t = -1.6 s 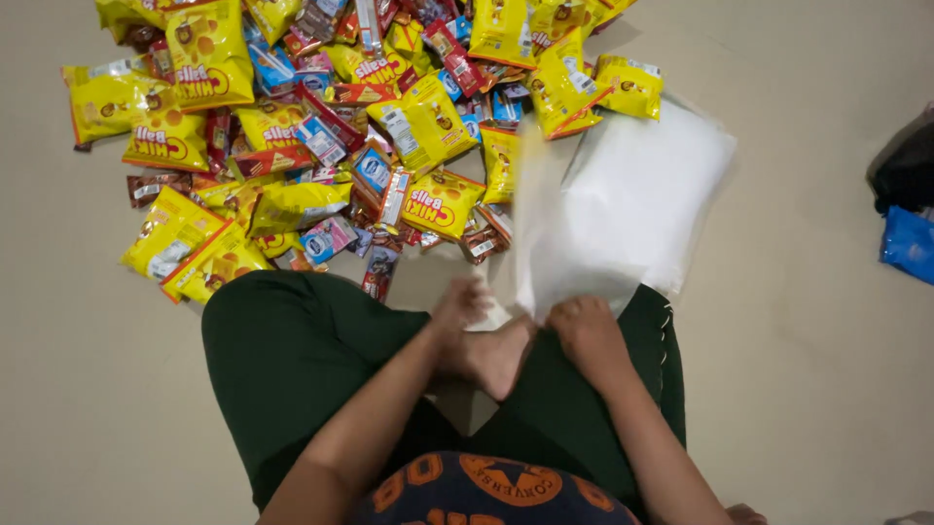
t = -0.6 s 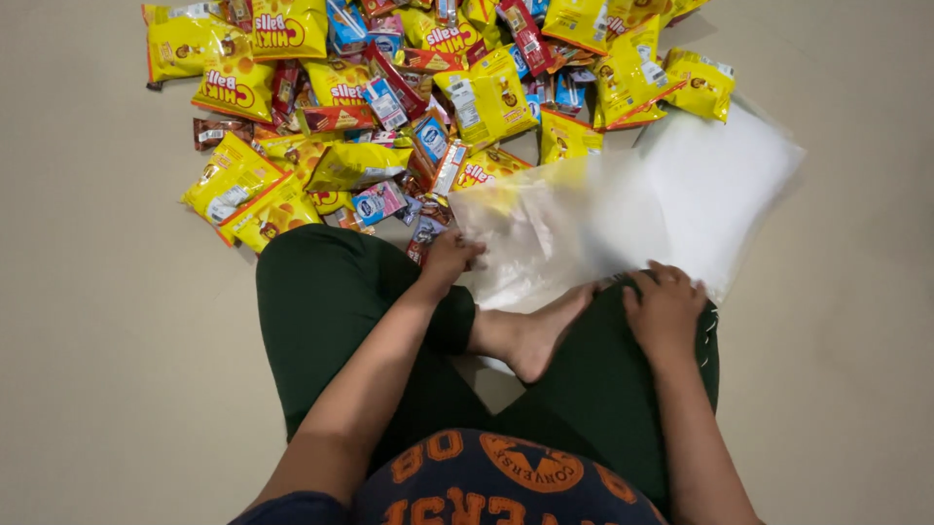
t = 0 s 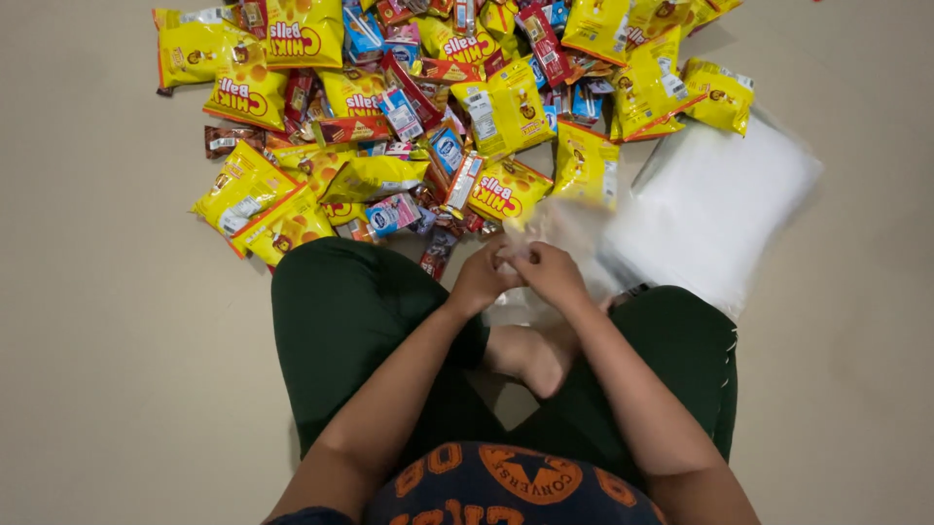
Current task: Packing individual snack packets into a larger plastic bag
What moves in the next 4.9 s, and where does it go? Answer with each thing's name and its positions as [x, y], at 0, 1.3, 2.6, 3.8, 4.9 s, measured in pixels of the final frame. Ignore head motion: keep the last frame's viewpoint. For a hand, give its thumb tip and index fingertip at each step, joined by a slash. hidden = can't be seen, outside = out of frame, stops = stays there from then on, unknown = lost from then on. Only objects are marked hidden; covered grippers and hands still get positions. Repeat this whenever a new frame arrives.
clear plastic bag: [552, 260] [513, 272] [508, 267] [558, 331] [530, 306]
blue and brown milk carton: [445, 153] [445, 153] [480, 112] [643, 302] [524, 276]
left hand: [529, 278]/[517, 247] [499, 252]/[492, 219] [489, 241]/[486, 235] [570, 288]/[572, 258] [512, 257]/[516, 248]
right hand: [512, 259]/[524, 261] [545, 202]/[581, 158] [474, 121]/[495, 104] [684, 298]/[643, 278] [514, 284]/[536, 281]

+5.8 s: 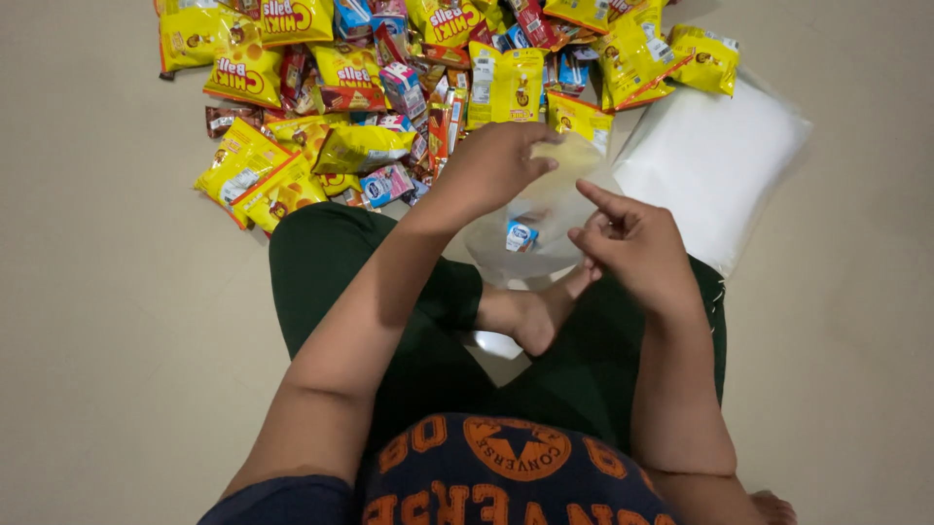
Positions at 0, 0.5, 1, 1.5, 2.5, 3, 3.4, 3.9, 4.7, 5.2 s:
clear plastic bag: [534, 219] [537, 274] [522, 226] [513, 203] [524, 223] [521, 242] [506, 245] [513, 228] [517, 223] [519, 244]
blue and brown milk carton: [521, 233] [513, 230] [505, 227] [489, 215] [482, 199] [479, 220] hidden hidden hidden hidden
yellow Chiki Balls packet: [579, 128] [579, 128] [579, 128] [579, 128] [599, 143] [646, 128] [551, 219] [518, 224] [490, 214] [500, 222]
left hand: [548, 159]/[559, 142] [542, 268]/[539, 176] [451, 209]/[455, 174] [449, 174]/[440, 170] [454, 225]/[475, 177] [448, 231]/[467, 173] [448, 232]/[454, 177] [454, 239]/[468, 187] [449, 250]/[463, 185] [461, 271]/[481, 205]
right hand: [572, 238]/[579, 187] [575, 242]/[587, 215] [596, 193]/[591, 175] [600, 165]/[596, 139] [599, 150]/[621, 155] [622, 186]/[655, 149] [578, 257]/[610, 222] [549, 240]/[562, 200] [594, 219]/[584, 198] [554, 209]/[557, 180]

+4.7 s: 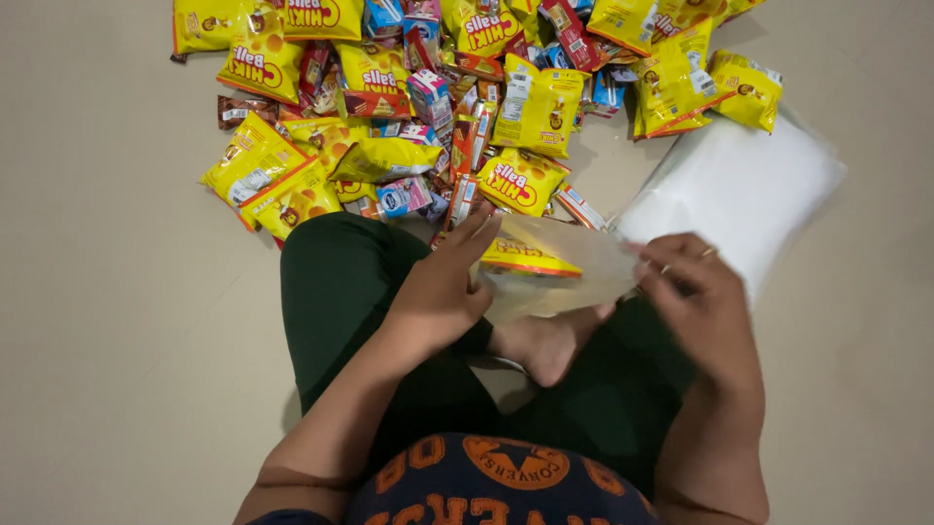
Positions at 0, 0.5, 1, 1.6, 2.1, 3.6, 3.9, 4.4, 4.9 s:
clear plastic bag: [555, 267] [555, 291] [559, 291] [549, 290] [553, 283] [554, 282] [540, 276] [535, 279] [549, 282]
red and gold wafer bar: [579, 207] [567, 201] [672, 190] [572, 273] hidden hidden hidden hidden hidden
brown chocolate snack bar: hidden [553, 225] [553, 225] [553, 225] [553, 225] [611, 268] [549, 256] [522, 244] [531, 243]
left hand: [480, 290]/[501, 221] [491, 315]/[518, 243] [495, 307]/[523, 234] [486, 301]/[506, 223] [494, 305]/[513, 229] [497, 306]/[513, 227] [504, 301]/[515, 225] [489, 304]/[505, 225] [493, 302]/[511, 225]
right hand: [636, 270]/[628, 248] [575, 228]/[581, 198] [705, 204]/[673, 187] [588, 277]/[592, 270] [622, 283]/[601, 259] [636, 298]/[649, 253] [581, 279]/[577, 254] [586, 286]/[588, 278] [602, 291]/[600, 266]

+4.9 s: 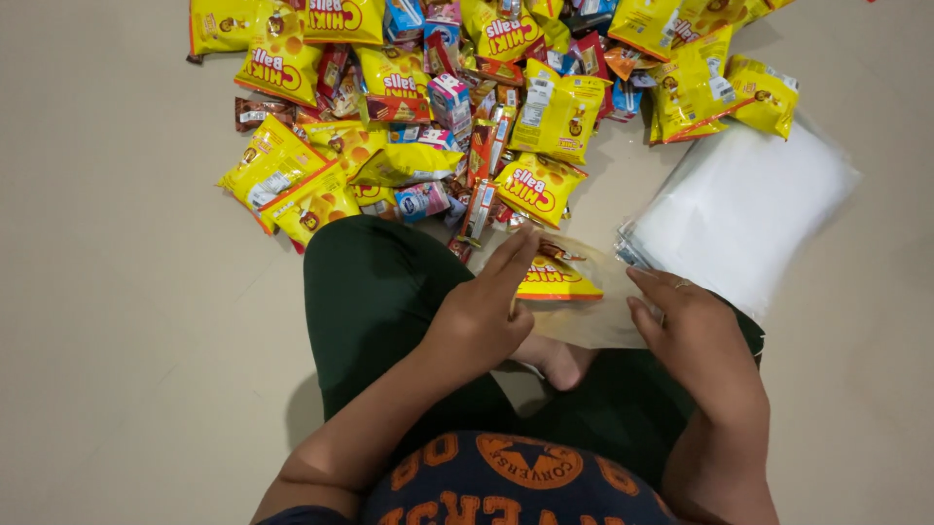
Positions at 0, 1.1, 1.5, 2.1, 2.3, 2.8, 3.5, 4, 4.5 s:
clear plastic bag: [576, 292] [589, 240] [577, 220] [589, 243] [592, 258] [586, 270] [572, 293] [576, 277] [593, 300]
yellow Chiki Balls packet: [556, 281] [571, 229] [570, 210] [571, 221] [571, 238] [564, 239] [547, 273] [563, 269] [538, 283]
dark red snack packet: [588, 57] [588, 57] [588, 48] [691, 93] [775, 222] hidden hidden hidden hidden
left hand: [522, 312]/[541, 235] [532, 274]/[555, 194] [533, 282]/[571, 205] [527, 279]/[551, 196] [531, 291]/[552, 210] [528, 298]/[554, 221] [548, 344]/[575, 267] [524, 322]/[546, 239] [556, 368]/[584, 290]
right hand: [629, 300]/[626, 274] [679, 130]/[669, 112] [576, 60]/[595, 34] [700, 86]/[729, 64] [806, 209]/[788, 254] [541, 275]/[531, 269] [646, 322]/[619, 290] [662, 297]/[636, 257] [727, 273]/[707, 269]

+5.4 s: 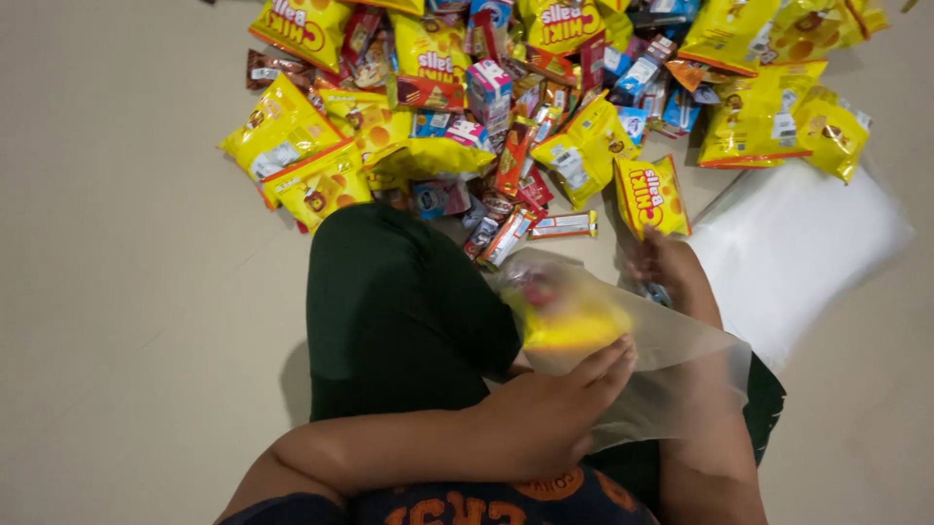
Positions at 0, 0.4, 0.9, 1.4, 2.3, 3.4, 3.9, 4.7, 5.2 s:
clear plastic bag: [620, 350] [619, 323] [632, 250] [630, 195] [623, 172] [634, 208] [626, 204] [633, 286] [593, 300]
yellow Chiki Balls packet: [572, 324] [570, 306] [599, 262] [600, 200] [603, 173] [615, 206] [615, 201] [611, 267] [568, 291]
left hand: [581, 435]/[634, 356] [572, 391]/[613, 315] [599, 287]/[638, 210] [558, 244]/[622, 172] [551, 225]/[604, 149] [558, 266]/[616, 190] [556, 271]/[610, 182] [546, 318]/[595, 234] [513, 312]/[568, 270]
right hand: [646, 224]/[637, 245] [610, 239]/[613, 255] [583, 244]/[576, 243] [634, 87]/[633, 71] [648, 62]/[646, 33] [709, 99]/[709, 78] [619, 105]/[619, 98] [789, 295]/[807, 273] [607, 301]/[601, 263]

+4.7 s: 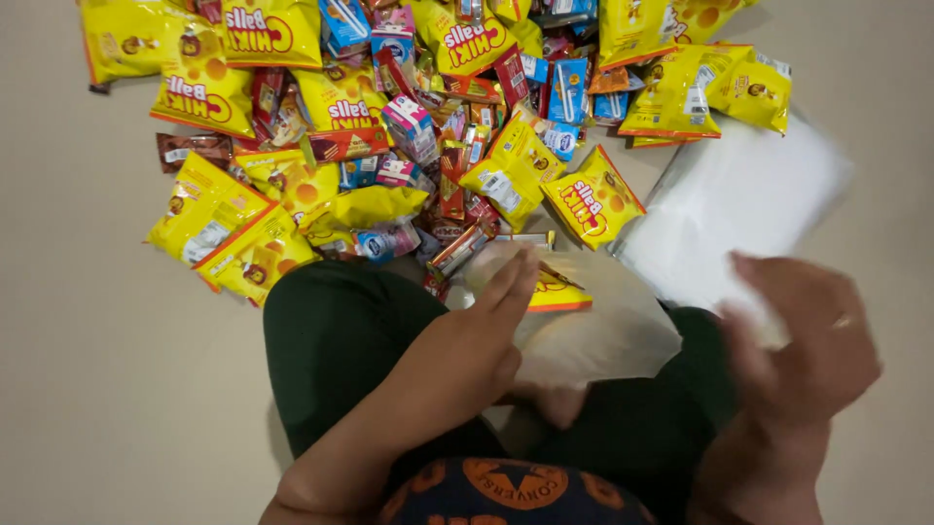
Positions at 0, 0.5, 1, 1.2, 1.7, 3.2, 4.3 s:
clear plastic bag: [576, 314] [541, 312] [787, 301] outside outside outside outside
yellow Chiki Balls packet: [555, 293] [522, 319] [762, 304] outside outside outside outside
clear plastic bag: hidden hidden hidden hidden hidden [762, 226] [750, 209]
left hand: [503, 356]/[534, 260] [469, 358]/[511, 307] [588, 467]/[579, 425] outside [890, 513]/outside [700, 353]/[725, 430] [641, 363]/[656, 318]
right hand: [733, 289]/[746, 262] [571, 311]/[558, 274] [861, 332]/[810, 294] outside outside [762, 281]/[779, 267] [683, 245]/[673, 249]

